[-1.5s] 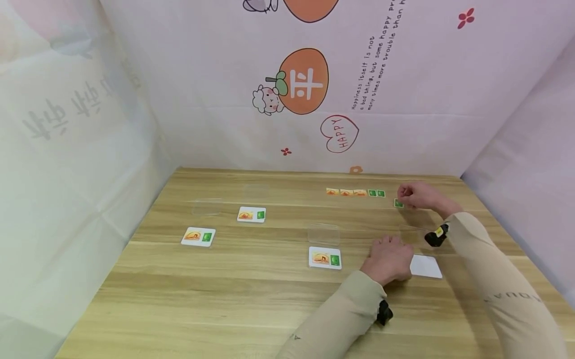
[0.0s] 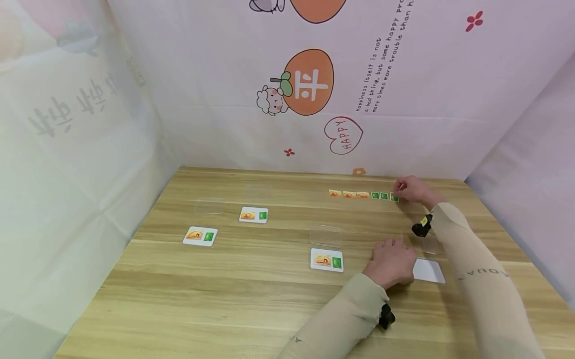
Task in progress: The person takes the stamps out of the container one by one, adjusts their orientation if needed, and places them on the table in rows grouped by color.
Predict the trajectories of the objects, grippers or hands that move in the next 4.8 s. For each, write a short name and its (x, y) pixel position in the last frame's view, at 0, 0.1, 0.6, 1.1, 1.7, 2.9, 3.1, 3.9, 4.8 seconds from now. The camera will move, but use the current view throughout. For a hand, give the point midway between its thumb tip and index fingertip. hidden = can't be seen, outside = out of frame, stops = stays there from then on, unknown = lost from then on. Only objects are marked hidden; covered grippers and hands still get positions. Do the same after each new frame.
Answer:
left hand: (417, 269) (417, 269) (416, 269) (416, 269) (414, 266) (382, 243) (376, 241) (358, 227) (341, 230)
right hand: (400, 194) (400, 194) (398, 194) (399, 194) (400, 194) (393, 193) (392, 195) (377, 207) (357, 227)

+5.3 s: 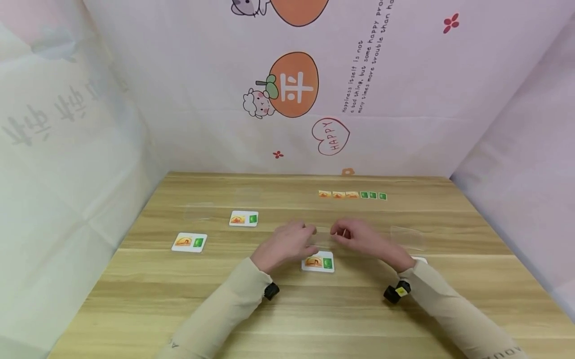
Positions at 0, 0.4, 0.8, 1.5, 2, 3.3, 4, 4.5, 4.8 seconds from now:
orange stamp: (314, 261) (314, 261) (314, 261) (314, 261) (314, 261) (313, 263) (313, 257) (316, 248) (317, 241)
left hand: (321, 241) (315, 245) (312, 254) (310, 258) stops
right hand: (338, 237) (334, 242) (326, 249) (323, 258) (322, 260) (321, 259) (324, 255) (327, 245) (327, 238)

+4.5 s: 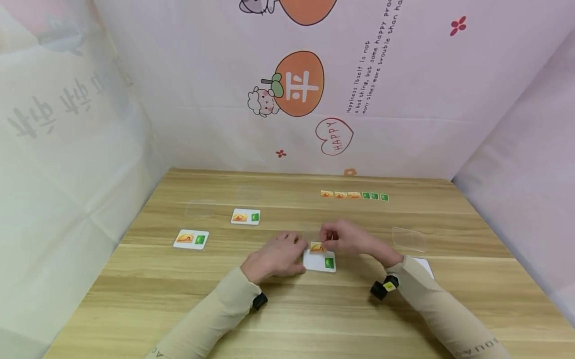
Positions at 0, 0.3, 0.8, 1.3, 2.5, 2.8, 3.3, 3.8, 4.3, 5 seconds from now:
orange stamp: (318, 247) (319, 241) (319, 231) (318, 221) (315, 204) (315, 202) (316, 197) (314, 194) stops
right hand: (330, 245) (330, 238) (329, 228) (327, 218) (324, 201) (324, 199) (324, 194) stops

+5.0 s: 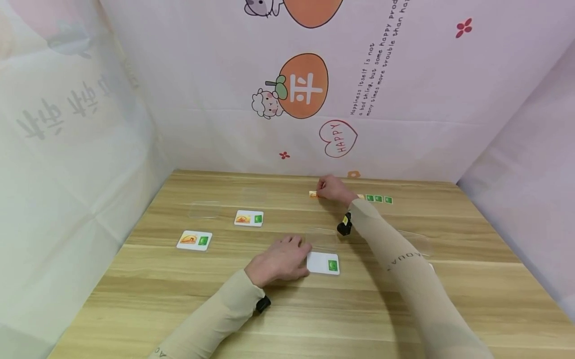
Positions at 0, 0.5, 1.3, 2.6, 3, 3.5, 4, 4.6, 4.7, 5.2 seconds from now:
right hand: (324, 193) (324, 192) (323, 194) (330, 212) (332, 218) (329, 234) (331, 245) (335, 255) (335, 257) (337, 261)

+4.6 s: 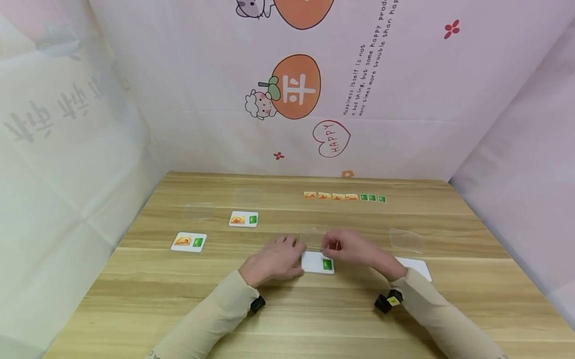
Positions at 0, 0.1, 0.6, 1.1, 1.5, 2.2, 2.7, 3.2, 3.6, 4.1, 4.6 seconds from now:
green stamp: (327, 264) (327, 264) (327, 264) (327, 264) (328, 264) (327, 264) (328, 262) (331, 258) (334, 253) (344, 247) (354, 239)
right hand: (329, 254) (329, 256) (331, 260) (332, 262) (333, 262) (333, 261) (334, 259) (337, 254) (342, 250) (352, 243) (362, 236)

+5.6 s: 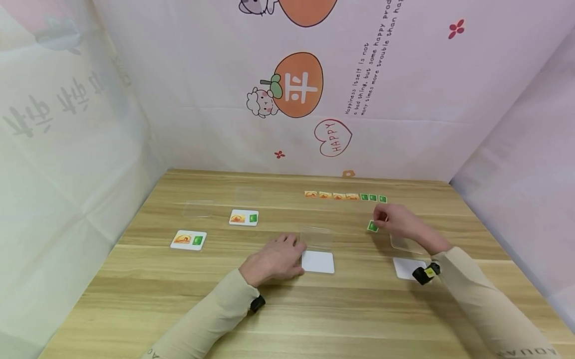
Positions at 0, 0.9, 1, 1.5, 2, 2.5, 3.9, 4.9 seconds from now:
green stamp: (373, 226) (385, 220) (388, 219) (390, 216) (393, 211) (394, 209) (393, 205) (389, 201)
right hand: (381, 223) (392, 217) (394, 216) (397, 213) (400, 209) (402, 206) (400, 199) (396, 197)

